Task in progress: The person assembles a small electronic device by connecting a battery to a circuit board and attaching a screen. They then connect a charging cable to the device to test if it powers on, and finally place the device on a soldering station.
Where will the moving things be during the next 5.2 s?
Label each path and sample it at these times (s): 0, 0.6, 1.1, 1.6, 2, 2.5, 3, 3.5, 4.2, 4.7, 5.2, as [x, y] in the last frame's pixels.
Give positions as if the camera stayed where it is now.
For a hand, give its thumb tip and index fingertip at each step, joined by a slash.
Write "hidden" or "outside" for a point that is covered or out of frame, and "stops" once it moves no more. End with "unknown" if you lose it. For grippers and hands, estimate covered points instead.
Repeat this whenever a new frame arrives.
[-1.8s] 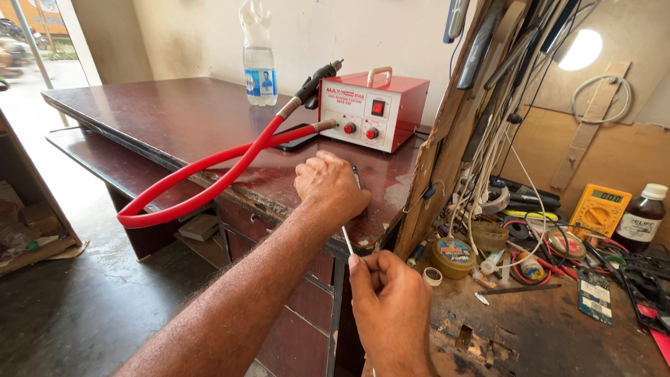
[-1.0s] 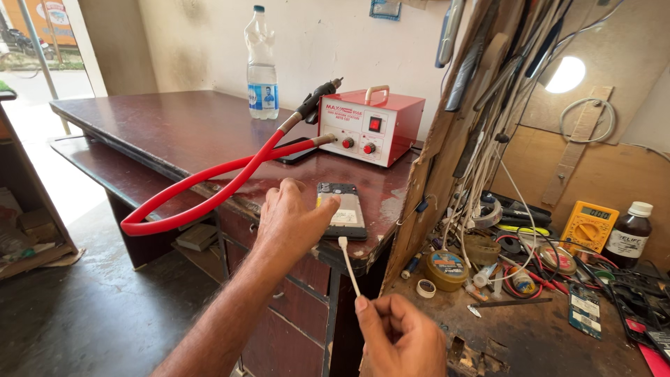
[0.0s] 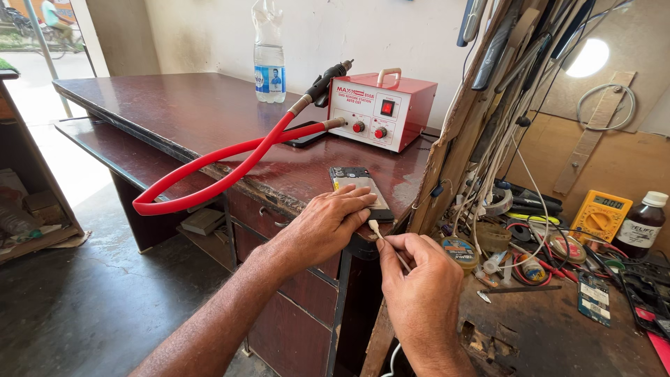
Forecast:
white charging cable: [398, 257] [393, 262] [394, 373] [521, 359] outside outside outside outside outside outside outside
black plastic phone housing: hidden hidden hidden hidden hidden outside outside [652, 288] [667, 265] outside [648, 308]
left hand: [365, 214]/[372, 198] [365, 216]/[372, 201] [365, 210]/[370, 197] [398, 232]/[403, 202] [596, 338]/[608, 314] [620, 326]/[623, 314] [648, 321]/[626, 316] [620, 308]/[614, 311] [637, 295]/[625, 280] [631, 296]/[608, 286] [605, 314]/[568, 280]
right hand: [381, 243]/[387, 246] [377, 248]/[381, 251] [381, 259]/[385, 263] [555, 270]/[543, 268] outside outside outside outside outside outside outside

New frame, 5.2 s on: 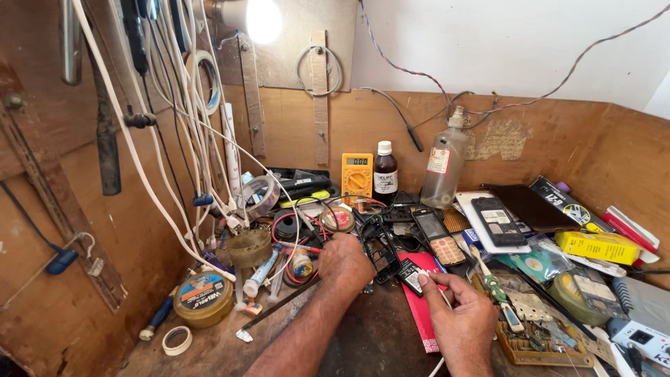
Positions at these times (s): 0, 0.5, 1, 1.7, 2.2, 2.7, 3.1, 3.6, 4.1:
white charging cable: [438, 367] [437, 369] [437, 288] [410, 333] [408, 338] [408, 344] [410, 340] stops
phone circuit board with small screen: [355, 266] [346, 255] [353, 235] [344, 228] stops
left hand: [372, 264]/[341, 244] [351, 256]/[341, 249] [367, 248]/[361, 238] [356, 235]/[353, 232] [357, 237]/[352, 235] [359, 241]/[353, 235] stops
right hand: [425, 281]/[431, 277] [426, 282]/[429, 277] [421, 277]/[427, 272] [383, 259]/[388, 250] [380, 259]/[384, 253] [380, 258]/[378, 255] [382, 255]/[376, 266] stops

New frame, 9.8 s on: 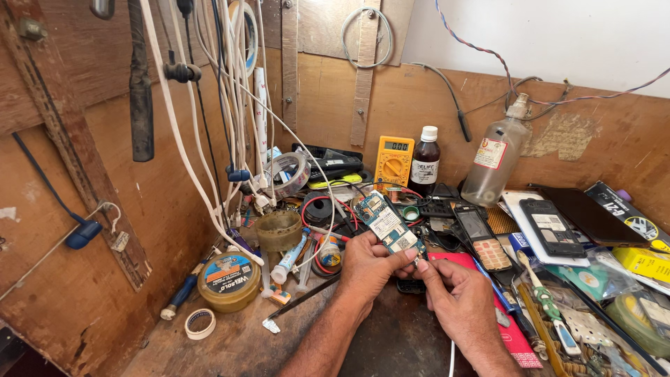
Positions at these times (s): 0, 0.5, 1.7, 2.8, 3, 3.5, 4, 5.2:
white charging cable: [452, 357] [453, 356] [445, 348] [441, 343] [443, 345] [442, 342] [444, 345] [444, 348]
left hand: [413, 253]/[408, 245] [414, 254]/[407, 245] [408, 240]/[406, 230] [403, 225]/[409, 236] [399, 224]/[407, 240] [393, 233]/[409, 228] [396, 237]/[406, 232] [408, 251]/[408, 251]
right hand: [421, 267]/[415, 277] [421, 267]/[414, 276] [427, 263]/[415, 270] [425, 267]/[421, 260] [425, 266]/[422, 258] [422, 265]/[424, 254] [422, 269]/[424, 257] [423, 270]/[426, 260]

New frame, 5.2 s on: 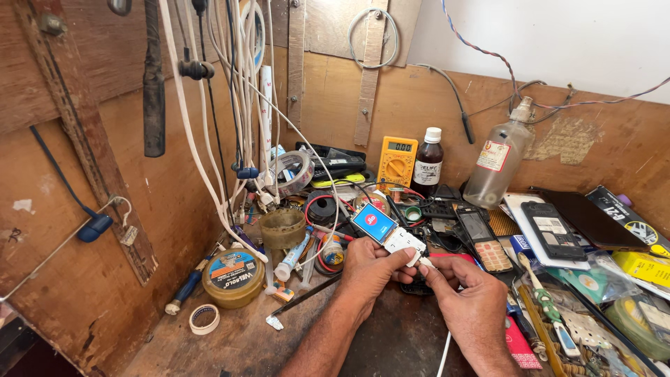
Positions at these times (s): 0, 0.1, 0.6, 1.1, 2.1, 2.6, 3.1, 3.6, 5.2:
white charging cable: [446, 349] [447, 349] [447, 348] [447, 347] [450, 340] [448, 350] [446, 368] stops
right hand: [426, 272]/[429, 261] [426, 271]/[428, 262] [426, 271]/[429, 263] [423, 272]/[427, 261] [437, 255]/[433, 267] [427, 262]/[427, 265] stops

